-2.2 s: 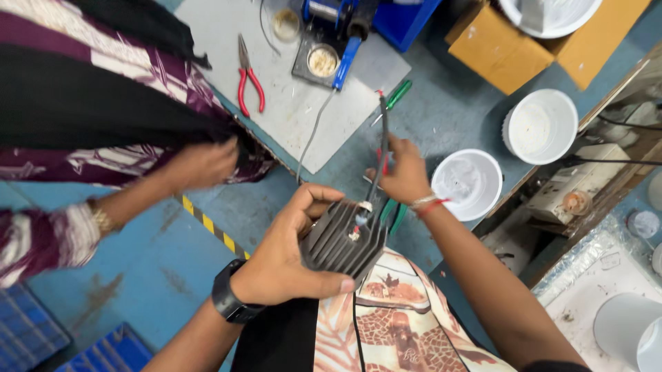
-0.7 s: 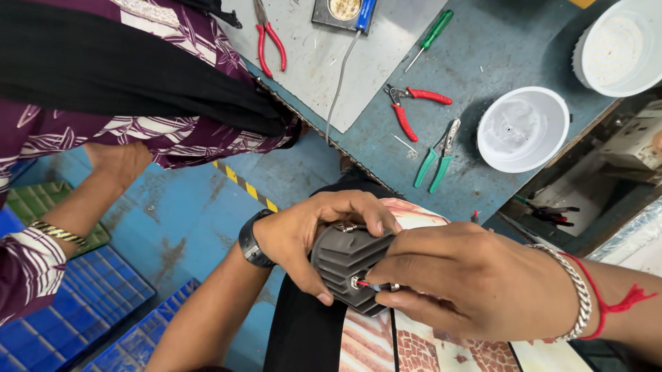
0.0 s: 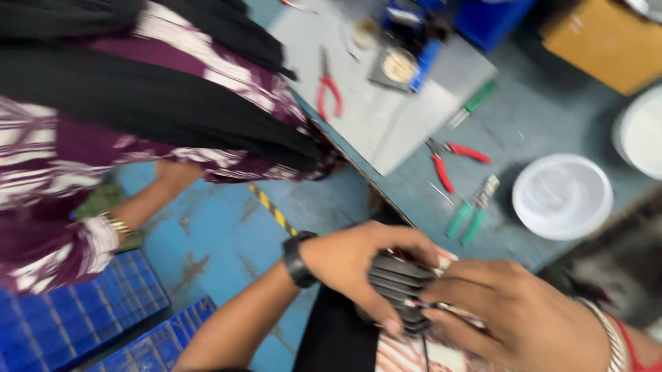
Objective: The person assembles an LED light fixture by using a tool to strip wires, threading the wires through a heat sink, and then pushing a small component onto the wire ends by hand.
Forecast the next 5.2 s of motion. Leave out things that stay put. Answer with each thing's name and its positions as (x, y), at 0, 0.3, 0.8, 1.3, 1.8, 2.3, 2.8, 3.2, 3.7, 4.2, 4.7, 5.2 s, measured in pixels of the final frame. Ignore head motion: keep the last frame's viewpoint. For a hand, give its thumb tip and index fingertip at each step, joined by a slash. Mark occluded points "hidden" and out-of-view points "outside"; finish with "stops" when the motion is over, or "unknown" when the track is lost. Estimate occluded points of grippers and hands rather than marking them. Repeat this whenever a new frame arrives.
dark finned heat sink with black cable: (398, 295) (408, 279) (410, 283) (408, 298) (405, 288) (408, 290) (409, 293) (408, 290) (407, 290) (409, 291) (409, 293) (411, 296)
left hand: (394, 330)/(429, 268) (415, 326)/(442, 258) (417, 330)/(444, 265) (418, 341)/(441, 270) (419, 334)/(426, 257) (416, 337)/(426, 262) (416, 339)/(426, 264) (419, 334)/(427, 263) (422, 341)/(429, 263) (422, 338)/(434, 257) (421, 340)/(429, 264) (422, 342)/(434, 260)
right hand: (442, 326)/(433, 302) (447, 292)/(440, 267) (446, 288)/(443, 271) (442, 320)/(447, 306) (432, 317)/(429, 300) (436, 319)/(440, 305) (442, 324)/(444, 306) (438, 315)/(440, 306) (436, 314)/(448, 310) (434, 317)/(460, 314) (441, 315)/(444, 308) (435, 316)/(459, 314)

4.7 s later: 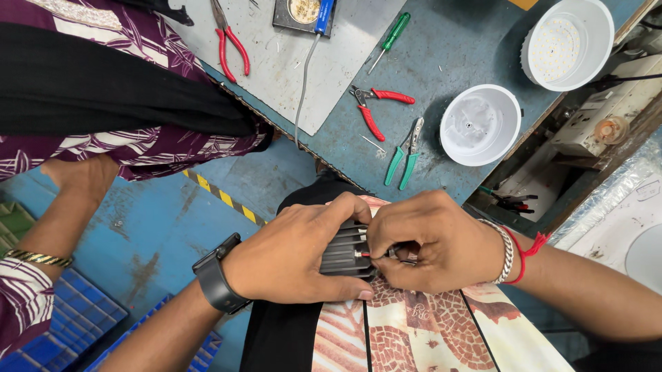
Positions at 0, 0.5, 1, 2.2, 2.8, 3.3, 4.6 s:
dark finned heat sink with black cable: (348, 251) (350, 254) (349, 250) (354, 246) (360, 245) (361, 252) (365, 251)
left hand: (366, 295)/(364, 216) (367, 297)/(368, 211) (367, 295)/(367, 217) (364, 286)/(370, 205) (372, 282)/(374, 207) stops
right hand: (383, 265)/(383, 258) (378, 267)/(399, 260) (381, 258)/(384, 254) (421, 275)/(390, 239) (396, 267)/(394, 242) (404, 282)/(391, 248) (397, 282)/(385, 235)

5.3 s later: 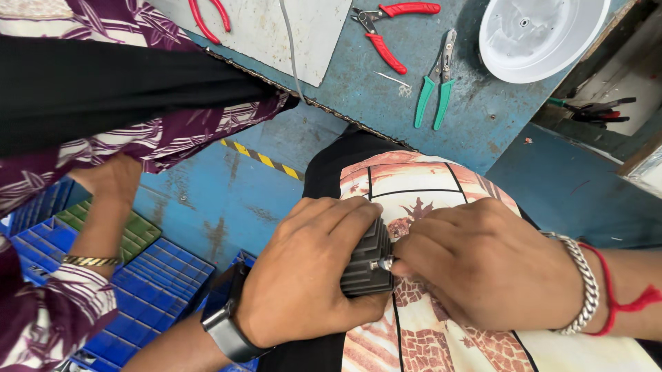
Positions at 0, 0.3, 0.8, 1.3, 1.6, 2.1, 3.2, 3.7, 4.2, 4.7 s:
dark finned heat sink with black cable: (366, 260) (365, 262) (366, 265) (367, 261) (369, 269) (369, 266) (366, 277) (368, 278) (367, 275) (361, 274)
left hand: (378, 293)/(376, 209) (377, 294)/(374, 209) (378, 296)/(375, 209) (378, 293)/(375, 211) (382, 301)/(375, 220) (380, 301)/(375, 213) (384, 309)/(383, 230) (386, 308)/(385, 232) (380, 308)/(381, 225) (377, 310)/(374, 222)
right hand: (408, 284)/(422, 265) (396, 271)/(413, 263) (400, 272)/(412, 266) (398, 272)/(421, 265) (432, 287)/(409, 257) (403, 275)/(420, 271) (435, 310)/(405, 284) (441, 322)/(404, 291) (407, 309)/(401, 283) (408, 293)/(407, 275)

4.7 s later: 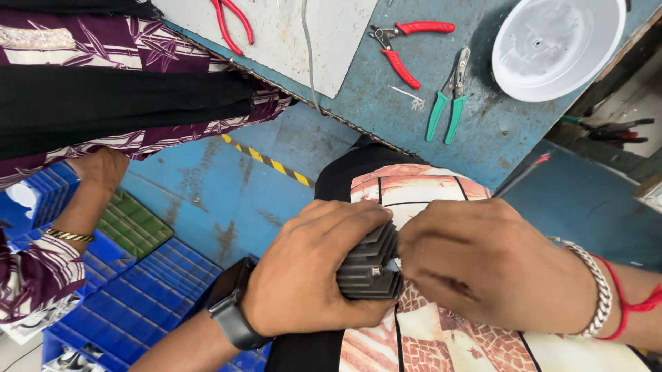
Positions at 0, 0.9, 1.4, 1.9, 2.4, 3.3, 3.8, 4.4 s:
left hand: (382, 302)/(383, 214) (380, 301)/(379, 217) (384, 300)/(381, 218) (382, 303)/(383, 219) (385, 301)/(387, 220) (399, 291)/(394, 239) (383, 283)/(394, 250) (381, 272)/(384, 240)
right hand: (413, 285)/(414, 267) (399, 291)/(399, 260) (401, 290)/(399, 266) (399, 292)/(409, 274) (410, 289)/(412, 279) (405, 287)/(414, 270) (414, 290)/(423, 275) (415, 289)/(413, 262)

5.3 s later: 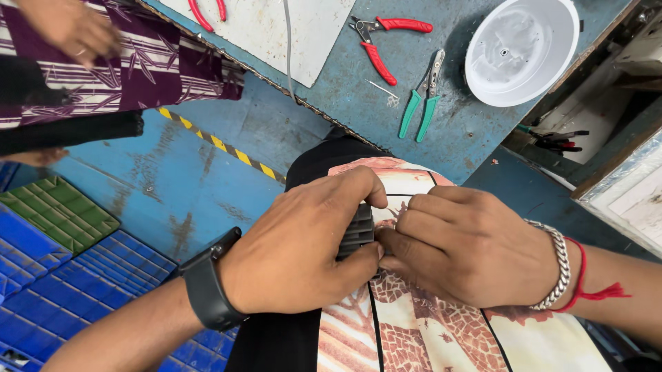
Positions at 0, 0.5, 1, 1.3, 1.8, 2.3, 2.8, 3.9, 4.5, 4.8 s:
dark finned heat sink with black cable: (357, 231) (365, 248) (357, 240) (364, 248) (357, 243) (360, 247) (352, 252) (349, 245) (361, 213) (359, 147)
left hand: (375, 252)/(370, 205) (375, 271)/(377, 230) (374, 261)/(368, 222) (378, 265)/(373, 228) (374, 263)/(368, 224) (379, 265)/(371, 229) (373, 303)/(373, 209) (363, 276)/(366, 215) (359, 248)/(371, 182) (354, 175)/(373, 121)
right hand: (398, 272)/(391, 241) (406, 268)/(410, 261) (396, 274)/(394, 253) (401, 272)/(415, 262) (394, 278)/(384, 241) (402, 267)/(414, 260) (404, 259)/(387, 235) (477, 211)/(471, 190) (604, 152)/(602, 130) (509, 142)/(511, 133)

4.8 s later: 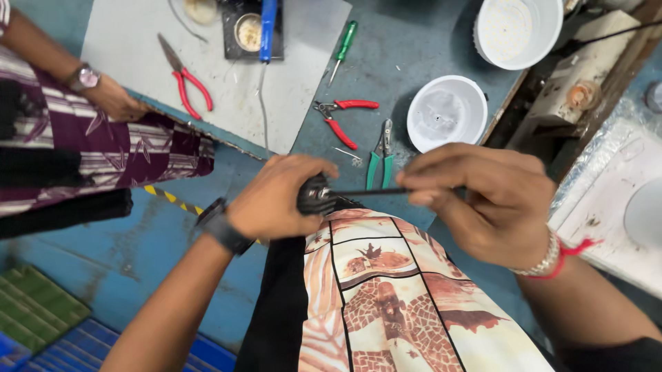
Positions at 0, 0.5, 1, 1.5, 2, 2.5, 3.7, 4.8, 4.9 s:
dark finned heat sink with black cable: (317, 196) (313, 177) (305, 195) (299, 229) (266, 210) (285, 165) (297, 139) (305, 136) (304, 137)
left hand: (318, 221)/(330, 176) (319, 191)/(324, 161) (318, 214)/(320, 178) (307, 247)/(323, 209) (325, 253)/(307, 201) (320, 174)/(318, 166) (321, 172)/(329, 178) (352, 190)/(349, 204) (354, 189)/(354, 203)
right hand: (414, 186)/(413, 180) (355, 137)/(354, 137) (392, 168)/(386, 170) (441, 225)/(443, 218) (328, 220)/(322, 214) (340, 168)/(335, 165) (332, 195)/(326, 188) (354, 207)/(358, 216) (355, 207)/(360, 217)

